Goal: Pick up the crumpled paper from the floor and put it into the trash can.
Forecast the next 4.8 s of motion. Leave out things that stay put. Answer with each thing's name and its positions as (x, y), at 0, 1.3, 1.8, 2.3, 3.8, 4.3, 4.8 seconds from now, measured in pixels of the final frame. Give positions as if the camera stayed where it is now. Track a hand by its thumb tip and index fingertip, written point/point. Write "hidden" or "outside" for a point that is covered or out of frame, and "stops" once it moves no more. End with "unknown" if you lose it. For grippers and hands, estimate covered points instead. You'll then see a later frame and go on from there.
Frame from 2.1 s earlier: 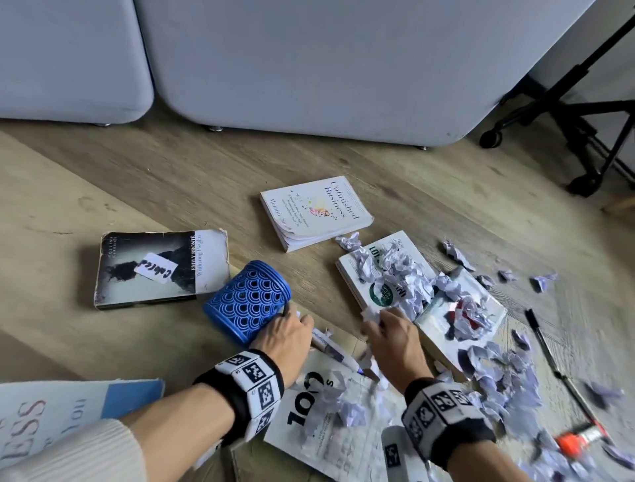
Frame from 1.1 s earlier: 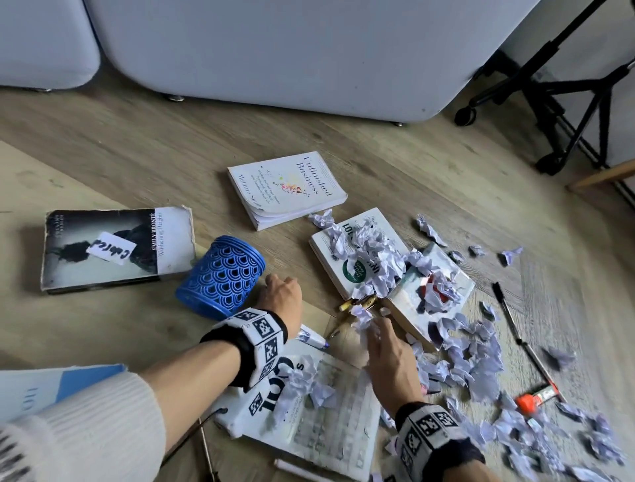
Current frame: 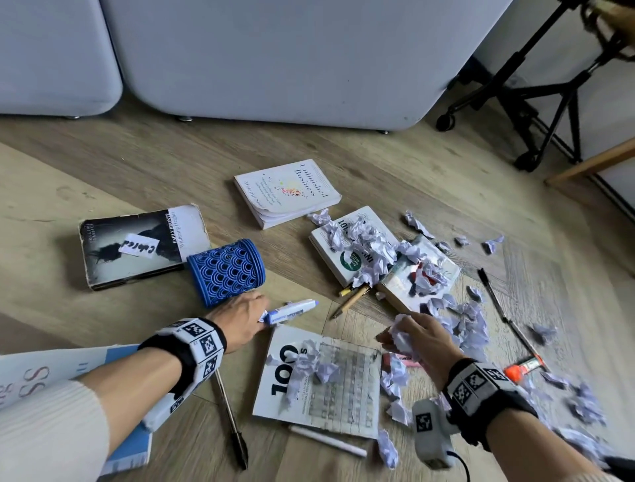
white and blue correction pen: (290, 311) (293, 263) stops
crumpled paper wad: (401, 334) (390, 389) (392, 439) (382, 452) hidden hidden hidden
crumpled paper scraps: (308, 366) (308, 366) (336, 372) hidden hidden hidden hidden
left hand: (272, 318)/(266, 312) (297, 309)/(303, 309) (335, 399)/(343, 377) (317, 393)/(319, 385) unknown
right hand: (395, 323)/(390, 331) (410, 369)/(400, 387) (373, 440)/(396, 418) (376, 458)/(386, 451) unknown

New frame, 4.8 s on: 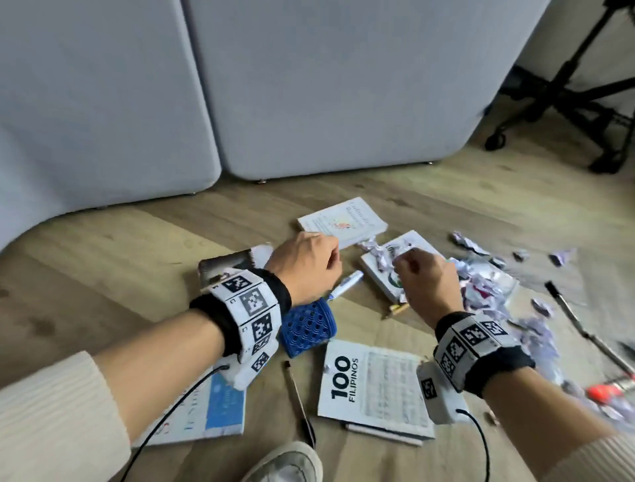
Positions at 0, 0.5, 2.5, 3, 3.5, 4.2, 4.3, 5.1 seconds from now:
bunch of crumpled paper: (519, 410) (519, 410) (519, 410) (538, 410) (533, 402) hidden hidden (522, 411)
left hand: (336, 256)/(330, 263) (473, 366)/(470, 350) (519, 458)/(487, 447) (542, 425)/(526, 421) (553, 430)/(513, 432) outside/(614, 430) (634, 428)/(618, 432) (538, 418)/(535, 404)
right hand: (398, 262)/(398, 273) (510, 431)/(547, 433) outside outside outside outside outside outside

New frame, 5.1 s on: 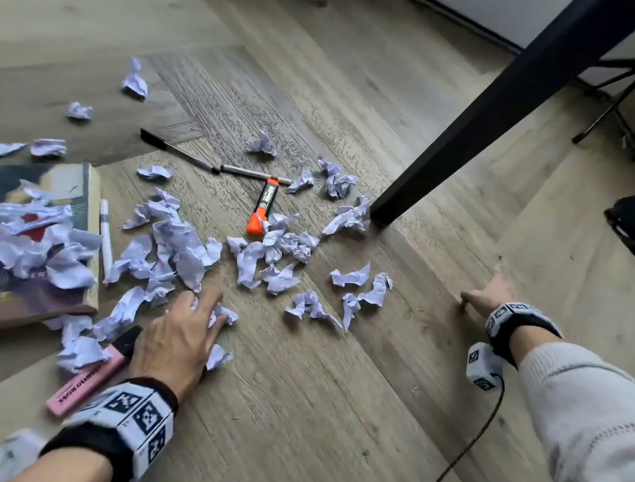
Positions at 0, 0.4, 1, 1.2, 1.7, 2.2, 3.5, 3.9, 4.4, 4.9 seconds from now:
bunch of crumpled paper: (216, 318) (209, 321) (157, 297) (151, 292) (136, 314) (64, 315) hidden hidden hidden hidden
handful of crumpled paper: (363, 287) (366, 287) (247, 285) (219, 251) (169, 283) (67, 301) hidden hidden hidden hidden
left hand: (226, 318)/(218, 302) (236, 316)/(213, 316) (196, 334)/(179, 318) (181, 314)/(172, 316) (123, 310)/(103, 328) (6, 325)/outside unknown
right hand: (463, 298)/(494, 271) (380, 262)/(383, 255) (247, 301)/(250, 293) (212, 257)/(229, 250) (179, 290)/(176, 275) (57, 301)/(48, 307) unknown

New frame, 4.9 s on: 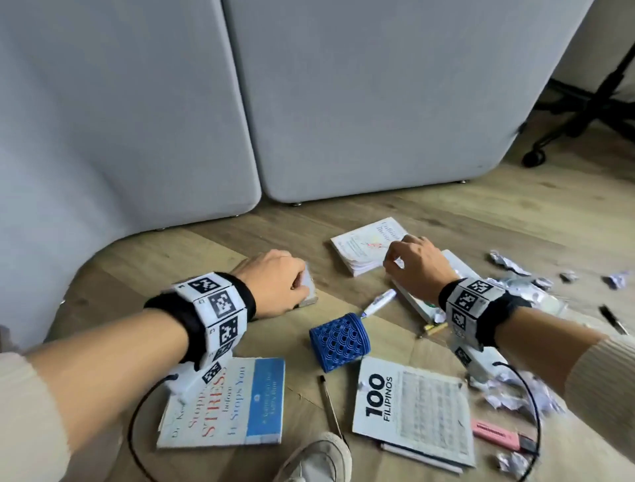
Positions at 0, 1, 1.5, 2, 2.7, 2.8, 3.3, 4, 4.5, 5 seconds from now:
small crumpled paper ball: (513, 463) (508, 479) hidden hidden hidden hidden hidden hidden hidden hidden
bunch of crumpled paper scraps: (516, 396) (516, 396) (545, 396) (545, 397) (552, 359) (548, 359) (531, 360) (493, 330) (466, 304) (435, 273)
handful of crumpled paper scraps: outside outside outside outside outside outside outside outside outside (449, 294)
left hand: (306, 284)/(294, 287) (512, 388)/(544, 361) (529, 397)/(555, 403) (574, 426)/(548, 405) (542, 379)/(559, 366) (533, 368)/(555, 362) (545, 389)/(548, 377) (551, 379)/(541, 370) (520, 349)/(513, 346) (436, 269)/(433, 265)
right hand: (387, 264)/(389, 268) (510, 471)/(511, 464) outside outside outside outside outside outside (632, 476)/outside (455, 291)/(467, 289)

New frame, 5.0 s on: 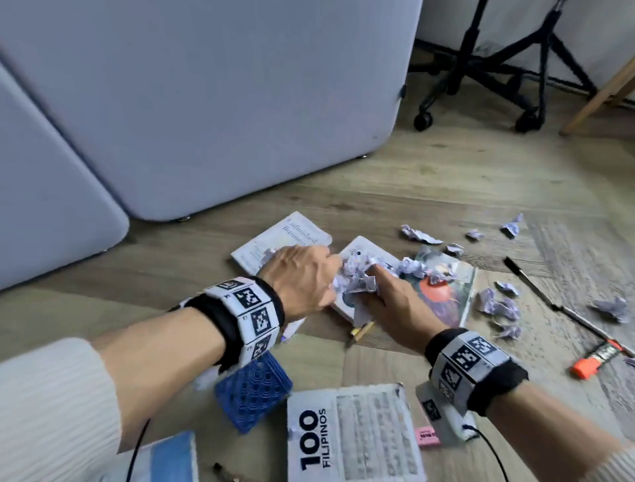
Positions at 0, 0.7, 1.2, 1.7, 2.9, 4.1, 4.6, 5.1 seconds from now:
pile of crumpled paper: (357, 264) hidden hidden hidden (361, 271) (362, 267) (355, 274) (335, 270)
clump of crumpled paper: (425, 269) (425, 269) (425, 269) (425, 269) (425, 269) (425, 269) (405, 259) (397, 292)
right hand: (361, 296)/(372, 293) outside unknown

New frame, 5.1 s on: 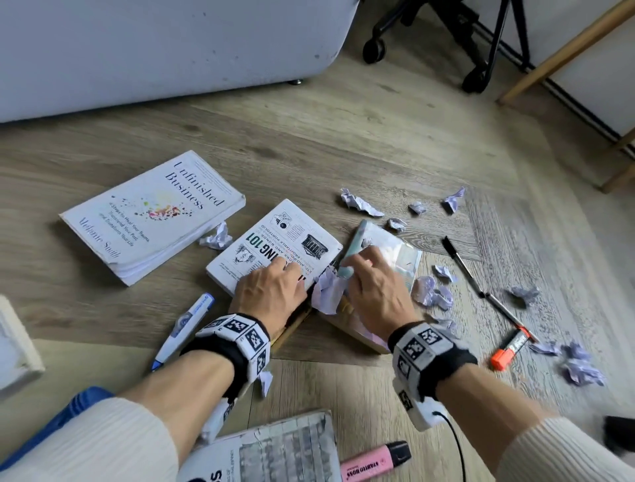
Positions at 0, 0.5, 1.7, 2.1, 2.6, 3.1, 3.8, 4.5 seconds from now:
pile of crumpled paper: (249, 244) (217, 238) (212, 251) (204, 258) (208, 282) (227, 251) (212, 252) (184, 253)
clump of crumpled paper: (333, 284) (327, 274) (360, 272) (272, 397) (371, 271) (368, 252) (422, 307) (319, 267)
left hand: (305, 276)/(290, 279) (214, 257)/(210, 216) (214, 243)/(201, 256) (199, 252)/(191, 259) (208, 285)/(198, 272) (220, 252)/(211, 256) (312, 262)/(296, 262) (174, 253)/(164, 244)
right hand: (348, 271)/(344, 269) (323, 276)/(330, 278) (346, 275)/(351, 278) (260, 396)/(265, 381) (361, 270)/(366, 256) (366, 250)/(374, 245) (410, 307)/(415, 299) (285, 244)/(300, 280)

